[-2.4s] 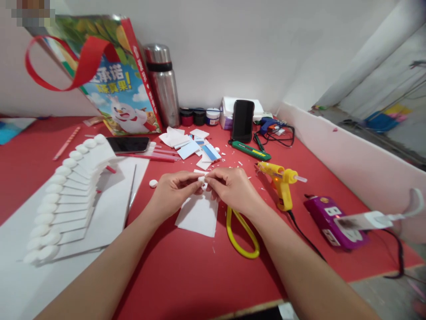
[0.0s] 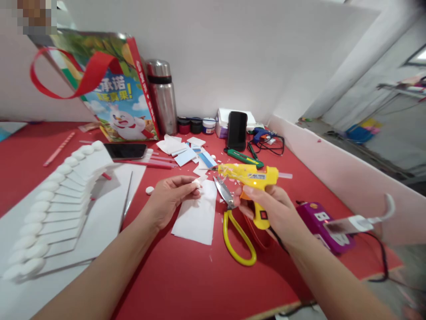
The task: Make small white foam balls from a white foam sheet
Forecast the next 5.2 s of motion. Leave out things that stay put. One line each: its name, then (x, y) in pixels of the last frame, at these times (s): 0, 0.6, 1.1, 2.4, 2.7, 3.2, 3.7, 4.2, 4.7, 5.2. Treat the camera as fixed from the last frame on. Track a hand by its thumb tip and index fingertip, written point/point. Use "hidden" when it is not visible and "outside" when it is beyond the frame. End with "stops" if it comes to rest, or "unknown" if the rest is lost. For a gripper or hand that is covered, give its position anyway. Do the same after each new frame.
small white foam ball: (198, 183) (198, 183) (198, 184) (199, 184) (200, 184) (199, 185) (204, 191) stops
yellow hot glue gun: (254, 184) (240, 194) (238, 194) (270, 186) stops
left hand: (199, 184)/(197, 182) (201, 184)/(199, 182) (201, 184)/(199, 182) (200, 185)/(199, 183) (200, 186)/(199, 184) (200, 187)/(198, 184) (206, 195)/(202, 193) (208, 197)/(204, 193) (209, 194)/(204, 191) (209, 195)/(208, 190)
right hand: (244, 187)/(240, 199) (229, 197)/(230, 215) (227, 198)/(234, 221) (260, 188)/(278, 205) (273, 206)/(283, 204) (214, 174)/(209, 179) (214, 183)/(214, 187) (215, 188)/(215, 192) (214, 188)/(213, 192) (213, 189)/(212, 195)

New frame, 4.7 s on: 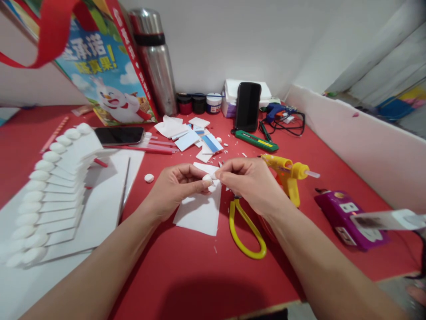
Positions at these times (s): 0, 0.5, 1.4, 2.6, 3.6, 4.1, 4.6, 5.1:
small white foam ball: (208, 180) (208, 181) (207, 179) (205, 176) (201, 173) (201, 174) stops
left hand: (213, 183)/(208, 180) (212, 184)/(212, 178) (212, 181)/(208, 177) (211, 179)/(205, 174) (205, 172)/(203, 169) (207, 177)/(203, 171) (207, 179)/(200, 170) (208, 182)/(199, 174)
right hand: (219, 176)/(217, 181) (217, 178)/(217, 184) (221, 174)/(216, 184) (219, 177)/(208, 183) (219, 175)/(208, 177) (219, 180)/(207, 183) (221, 174)/(208, 176) (217, 177)/(204, 179)

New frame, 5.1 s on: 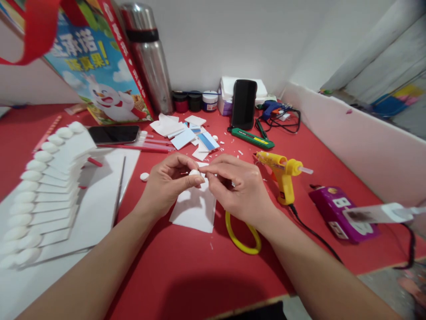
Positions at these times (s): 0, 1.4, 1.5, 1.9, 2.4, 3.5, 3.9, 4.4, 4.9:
small white foam ball: (195, 174) (195, 174) (195, 174) (196, 176) (197, 171) (203, 177) (208, 189) (201, 177) (198, 171)
left hand: (203, 179)/(194, 172) (202, 180)/(196, 171) (203, 180)/(196, 171) (204, 183)/(197, 173) (204, 178)/(201, 165) (206, 182)/(206, 152) (210, 197)/(220, 170) (201, 180)/(207, 167) (198, 171)/(200, 171)
right hand: (211, 174)/(198, 176) (212, 176)/(201, 178) (212, 177)/(201, 179) (211, 181)/(202, 184) (218, 169)/(208, 171) (215, 156)/(214, 153) (206, 165)/(209, 169) (220, 148)/(223, 168) (208, 168)/(204, 163)

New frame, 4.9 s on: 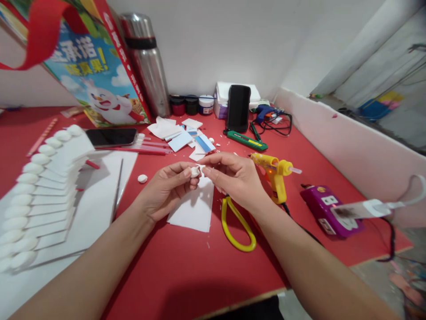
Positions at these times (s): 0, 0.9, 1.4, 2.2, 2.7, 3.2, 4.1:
small white foam ball: (195, 172) (201, 175) (202, 174) (201, 177) (200, 178) (207, 182) (208, 178)
scissors with yellow and red handles: (229, 202) (232, 198) (262, 198) (225, 205) (226, 209) (231, 215) (244, 211)
left hand: (195, 171)/(197, 172) (200, 179)/(201, 169) (202, 178)/(201, 172) (205, 182)/(200, 175) (205, 183)/(202, 178) (209, 186)/(204, 181) (208, 182)/(207, 174)
right hand: (204, 169)/(201, 164) (241, 215)/(239, 190) (242, 211)/(247, 190) (206, 227)/(224, 191) (210, 221)/(224, 189) (217, 220)/(227, 198) (223, 223)/(238, 191)

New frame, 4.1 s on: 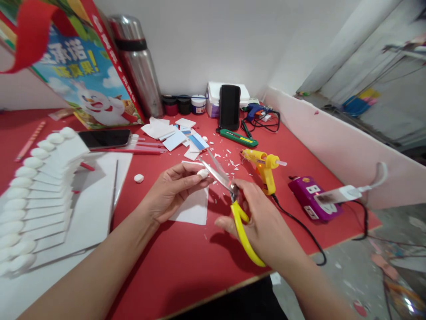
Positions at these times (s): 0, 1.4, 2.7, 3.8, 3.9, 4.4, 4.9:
scissors with yellow and red handles: (236, 200) (244, 193) (225, 204) (239, 197) (240, 197) (227, 201) (227, 202)
left hand: (203, 177)/(202, 170) (203, 179)/(201, 171) (201, 181)/(201, 174) (203, 181)/(205, 170) (203, 181)/(206, 170) (203, 183)/(203, 174) (204, 183)/(203, 179)
right hand: (218, 214)/(231, 185) (228, 198)/(235, 187) (209, 210)/(221, 188) (226, 201)/(235, 193) (226, 202)/(235, 190) (208, 215)/(224, 184) (211, 210)/(226, 192)

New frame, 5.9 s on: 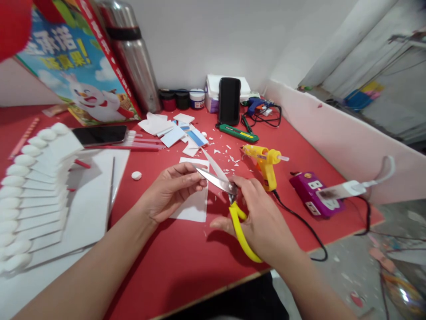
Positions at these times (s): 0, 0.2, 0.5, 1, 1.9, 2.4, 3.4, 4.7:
small white foam ball: (202, 174) (203, 172) (202, 174) (203, 175) (204, 175) (203, 172) (191, 158) (168, 166)
scissors with yellow and red handles: (234, 197) (229, 198) (227, 197) (226, 198) (239, 182) (230, 181) (215, 184) (215, 184)
left hand: (202, 176)/(203, 169) (201, 176)/(200, 170) (202, 178)/(200, 172) (205, 178)/(200, 173) (204, 177)/(204, 170) (202, 175)/(203, 163) (192, 162)/(190, 158) (225, 224)/(198, 233)
right hand: (212, 216)/(231, 181) (208, 217)/(228, 180) (205, 217)/(224, 179) (204, 217)/(224, 181) (230, 190)/(236, 181) (230, 186)/(236, 184) (193, 160)/(194, 156) (170, 169)/(166, 170)

